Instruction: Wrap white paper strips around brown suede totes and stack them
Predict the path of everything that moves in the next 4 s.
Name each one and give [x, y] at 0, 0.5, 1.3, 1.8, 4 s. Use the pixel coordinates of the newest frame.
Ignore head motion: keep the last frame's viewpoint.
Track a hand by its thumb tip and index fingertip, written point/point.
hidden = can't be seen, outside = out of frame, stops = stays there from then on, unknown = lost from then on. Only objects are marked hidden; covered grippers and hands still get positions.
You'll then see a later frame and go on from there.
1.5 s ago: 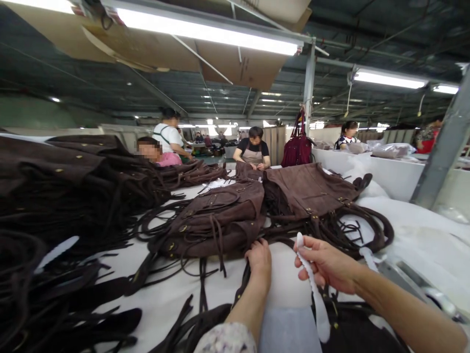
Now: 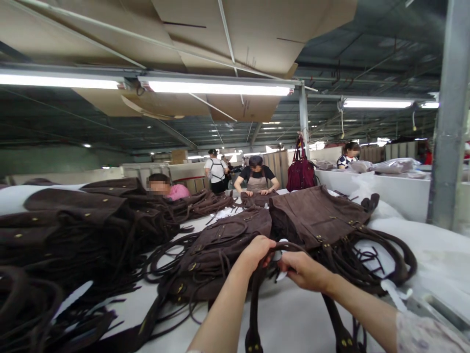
brown suede tote: [301, 348] hidden hidden hidden [312, 352]
white paper tie strip: [283, 259] [283, 241] [290, 240] [289, 242] [295, 223]
left hand: [279, 241]/[277, 250] [288, 239]/[286, 246] [285, 238]/[288, 236] [283, 236]/[284, 238] [291, 242]/[294, 240]
right hand: [289, 274]/[287, 276] [286, 260]/[290, 262] [292, 242]/[292, 243] [290, 241]/[292, 247] [295, 203]/[297, 210]

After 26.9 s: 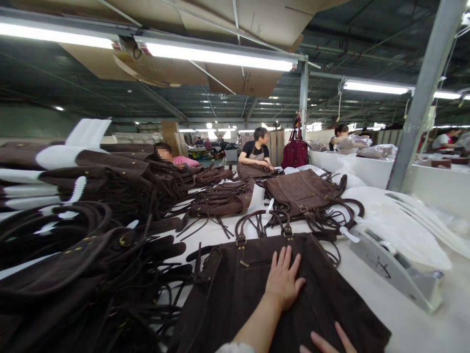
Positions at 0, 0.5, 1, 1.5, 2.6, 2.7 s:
brown suede tote: [275, 299] [263, 266] [269, 263] [270, 254] [268, 259] [268, 259]
left hand: [310, 276]/[303, 251] [287, 281]/[294, 269] unknown

